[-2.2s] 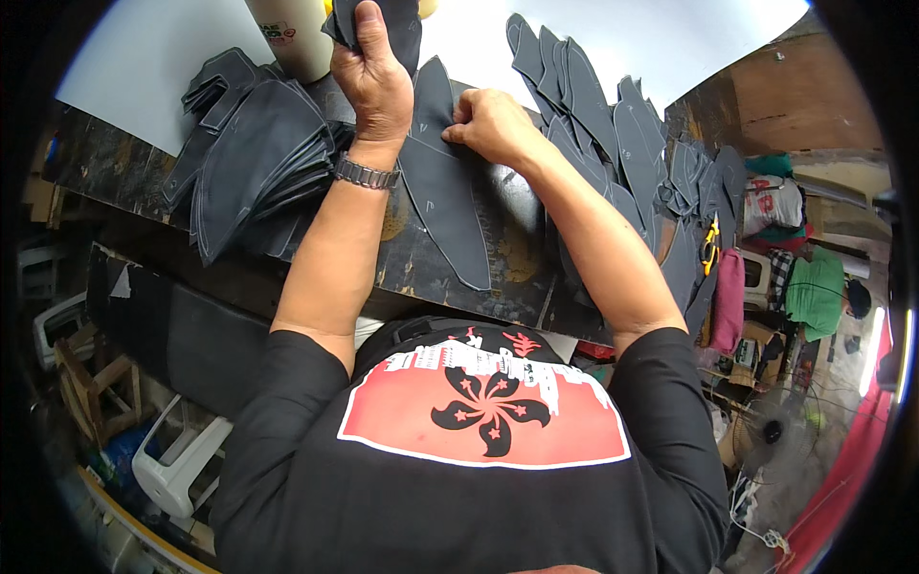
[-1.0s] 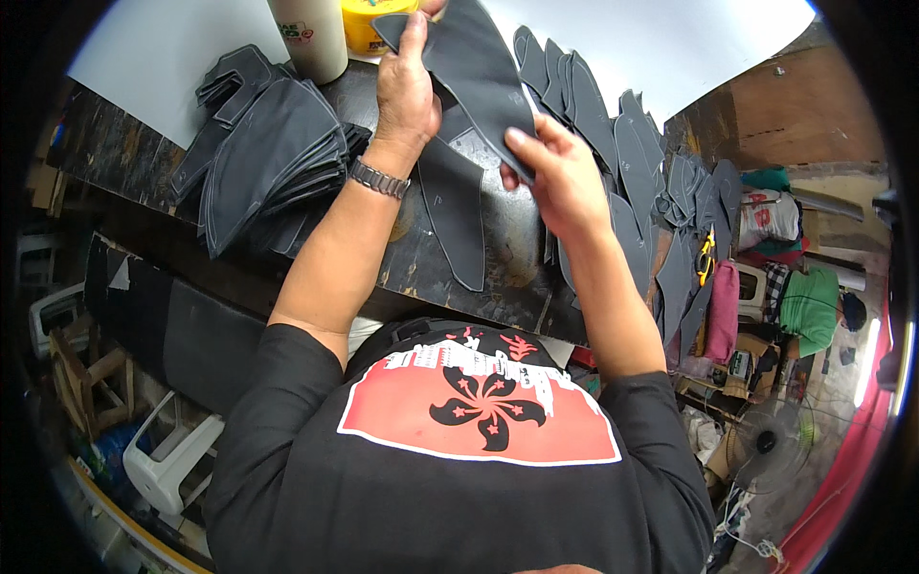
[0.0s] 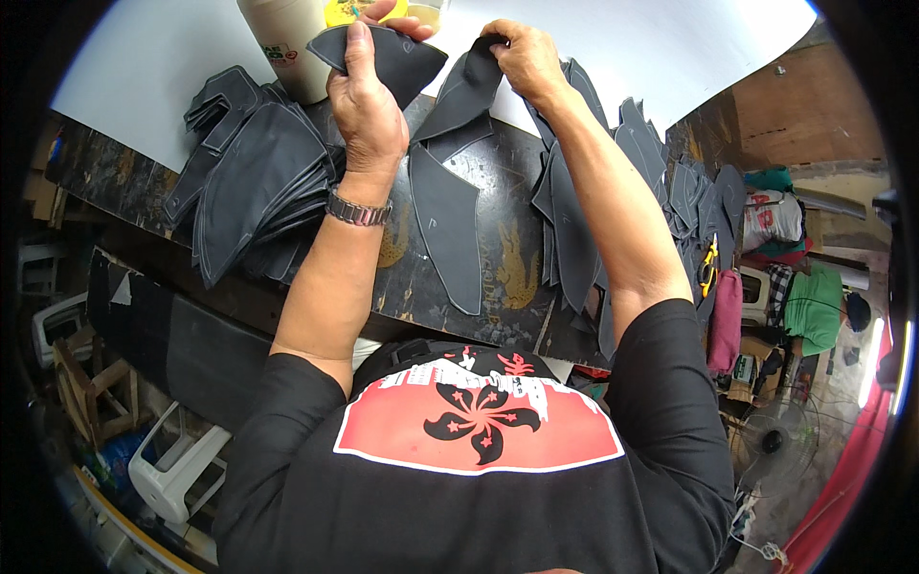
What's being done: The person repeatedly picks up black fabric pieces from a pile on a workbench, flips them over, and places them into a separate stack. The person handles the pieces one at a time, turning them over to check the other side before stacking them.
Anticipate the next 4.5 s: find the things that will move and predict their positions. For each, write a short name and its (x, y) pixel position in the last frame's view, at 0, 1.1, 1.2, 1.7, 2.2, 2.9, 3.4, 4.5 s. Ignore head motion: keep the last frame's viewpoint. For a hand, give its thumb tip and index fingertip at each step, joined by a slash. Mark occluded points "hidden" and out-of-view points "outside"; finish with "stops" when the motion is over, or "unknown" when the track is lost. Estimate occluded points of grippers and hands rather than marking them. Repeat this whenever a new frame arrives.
black fabric piece: (465, 89) (502, 106) stops
black fabric piece: (388, 60) (499, 134) (509, 171) (457, 237) (455, 246) (479, 270) stops
fanned bunch of black fabric pieces: (579, 89) (579, 89) (579, 89) (579, 89) (579, 89) (579, 89) (579, 89) (563, 111)
left hand: (350, 27)/(391, 4) (486, 76)/(493, 67) (478, 147)/(480, 126) (457, 329)/(470, 286) (424, 180)/(426, 131) (400, 148)/(417, 117) (457, 181)/(471, 143) (550, 92)/(506, 72)
right hand: (493, 47)/(479, 33) (533, 163)/(531, 121) (567, 191)/(558, 139) (441, 160)/(431, 113) (463, 250)/(471, 199) (436, 132)/(437, 112) (511, 207)/(519, 174) (536, 236)/(572, 195)

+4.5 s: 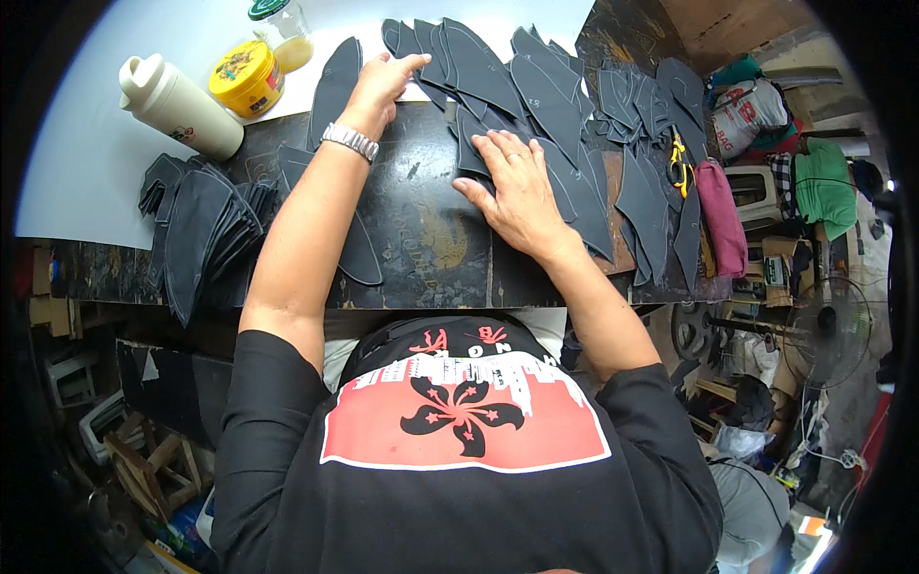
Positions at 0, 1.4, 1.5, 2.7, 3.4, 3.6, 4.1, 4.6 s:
fanned bunch of black fabric pieces: (454, 65) (394, 139) (394, 148) (339, 183) (343, 200) (345, 201) (345, 208) (350, 217)
black fabric piece: hidden (417, 137) (417, 147) (396, 129) (407, 77) (414, 72) (378, 80) (378, 80)
black fabric piece: hidden hidden hidden (314, 177) (316, 199) (317, 201) (324, 216) (328, 231)
left hand: (429, 53)/(395, 54) (377, 127)/(397, 115) (375, 144)/(396, 128) (340, 208)/(355, 188) (345, 224)/(357, 208) (347, 223)/(360, 206) (354, 223)/(359, 197) (353, 224)/(363, 197)
right hand: (455, 186)/(479, 135) (473, 76)/(473, 71) (464, 81)/(460, 81) (419, 102)/(421, 102) (430, 72)/(426, 48) (432, 69)/(431, 42) (384, 167)/(324, 163) (393, 191)/(340, 179)

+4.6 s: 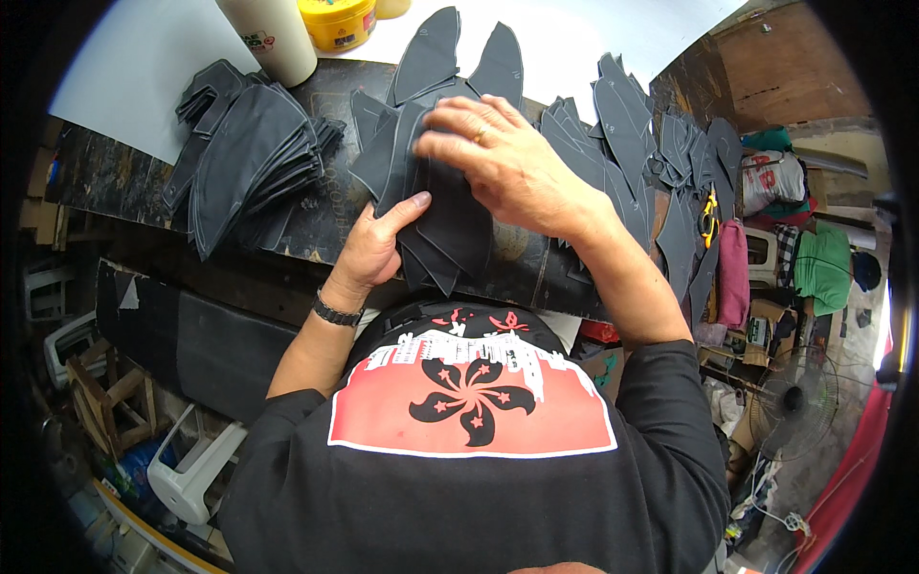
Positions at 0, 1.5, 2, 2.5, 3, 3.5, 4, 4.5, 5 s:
fanned bunch of black fabric pieces: (421, 189) (418, 176) (410, 169) (408, 173) (385, 168) (390, 169) (374, 164) (389, 163) (380, 169)
black fabric piece: (459, 201) (495, 56) (495, 56) hidden hidden hidden hidden hidden hidden
black fabric piece: hidden (442, 193) (489, 134) (504, 80) (504, 80) (504, 80) (504, 80) (504, 80) hidden
black fabric piece: hidden hidden (432, 190) (433, 191) (503, 179) (472, 185) (461, 212) (464, 234) (464, 234)
black fabric piece: hidden hidden hidden hidden (400, 172) (403, 172) (384, 162) (419, 165) (515, 125)
left hand: (419, 197)/(433, 172) (414, 189)/(431, 172) (407, 181)/(429, 164) (403, 179)/(435, 167) (381, 166)/(419, 148) (355, 162)/(421, 148) (342, 167)/(400, 145) (374, 176)/(403, 154) (384, 166)/(408, 142)
right hand: (472, 176)/(428, 148) (466, 132)/(474, 126) (518, 96)/(517, 87) (442, 157)/(458, 156) (510, 174)/(491, 173) (496, 227)/(467, 221) (458, 242)/(438, 194) (437, 183)/(441, 158) (533, 114)/(536, 83)

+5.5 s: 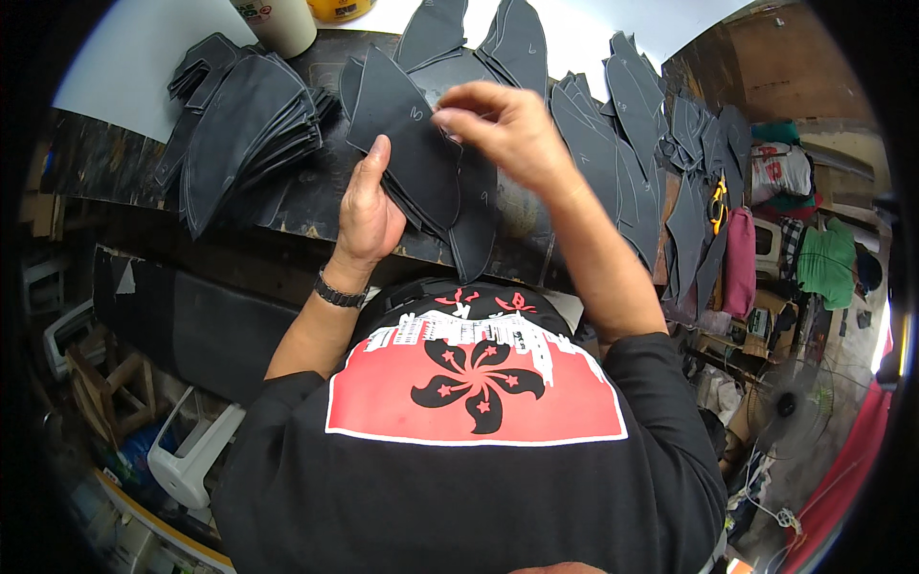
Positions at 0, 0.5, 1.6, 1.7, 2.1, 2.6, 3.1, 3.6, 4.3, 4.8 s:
fanned bunch of black fabric pieces: (402, 143) (379, 133) (402, 145) (403, 145) (399, 143) (394, 137) (391, 140) hidden hidden hidden
black fabric piece: (406, 141) (454, 112) (487, 200) (489, 202) (494, 201) (494, 201) (494, 201) hidden hidden hidden
black fabric piece: hidden (375, 126) (402, 145) (403, 145) (409, 148) (489, 232) (473, 203) (465, 242) (465, 242) hidden
black fabric piece: hidden hidden hidden hidden hidden (394, 137) (391, 140) (457, 161) (553, 204) (488, 197)
left hand: (371, 136)/(421, 118) (354, 136)/(397, 112) (354, 141)/(404, 118) (360, 141)/(407, 119) (372, 145)/(394, 116) (351, 134)/(401, 110) (390, 145)/(401, 119) (468, 192)/(464, 146) (448, 226)/(456, 163) (460, 189)/(462, 126)
right hand: (446, 122)/(449, 100) (491, 126)/(492, 110) (464, 206)/(451, 160) (466, 201)/(458, 157) (465, 169)/(456, 175) (547, 182)/(523, 173) (498, 120)/(485, 88) (496, 168)/(493, 134) (578, 165)/(547, 159) (513, 184)/(522, 152)

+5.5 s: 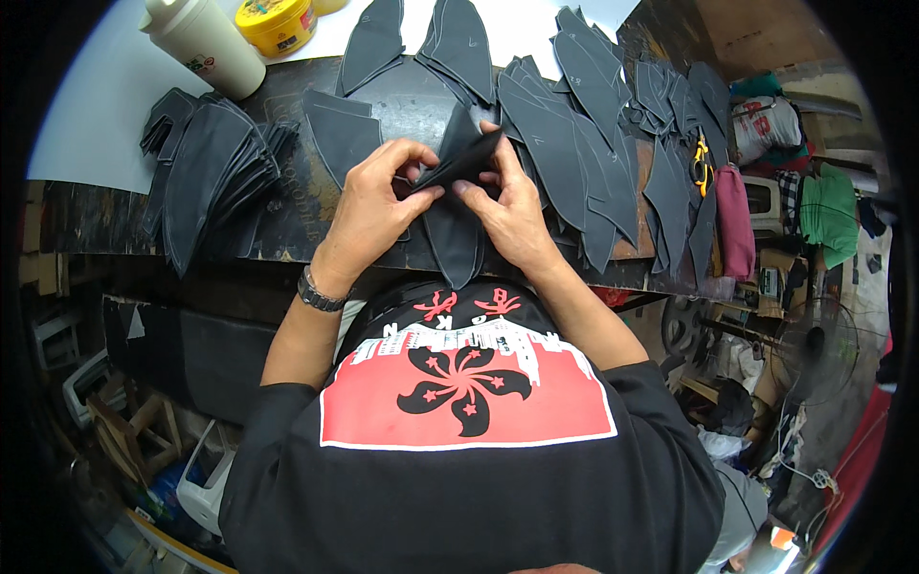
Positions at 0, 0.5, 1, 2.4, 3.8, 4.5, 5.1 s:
small stack of black fabric pieces: (455, 179) (415, 162) (427, 157) (448, 164) (439, 172) (438, 207) (438, 207)
left hand: (437, 191)/(430, 159) (445, 136)/(430, 56) (436, 133)/(440, 81) (418, 151)/(428, 118) (401, 212)/(401, 169) (361, 203)/(348, 152) (358, 177)/(351, 123)
right hand: (458, 184)/(487, 123) (454, 111)/(434, 92) (458, 132)/(429, 99) (445, 191)/(456, 138) (462, 217)/(459, 156) (428, 163)/(425, 125) (374, 125)/(362, 85)

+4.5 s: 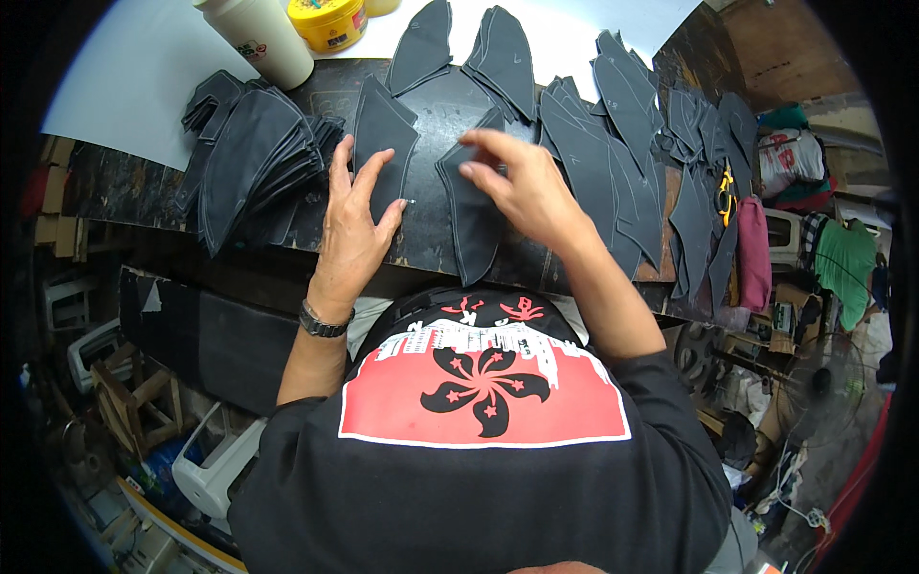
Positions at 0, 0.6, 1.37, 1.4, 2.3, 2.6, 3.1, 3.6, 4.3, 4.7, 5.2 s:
small stack of black fabric pieces: (383, 143) (384, 144) (376, 164) (376, 164) (373, 154) (373, 153) (374, 153) (379, 175) (383, 182) (381, 184) (393, 134)
left hand: (399, 204)/(391, 153) (399, 179)/(397, 125) (383, 244)/(379, 186) (383, 246)/(379, 187) (377, 236)/(375, 196) (373, 237)/(376, 197) (380, 226)/(376, 181) (384, 214)/(365, 157) (392, 209)/(372, 147) (380, 185)/(374, 140) (392, 159)/(382, 101)
right hand: (469, 172)/(468, 135) (417, 130)/(408, 89) (395, 147)/(411, 131) (395, 147)/(412, 133) (397, 142)/(406, 112) (393, 148)/(406, 112) (402, 146)/(411, 117) (401, 154)/(406, 130) (385, 155)/(395, 144) (379, 154)/(395, 124) (400, 138)/(398, 115)

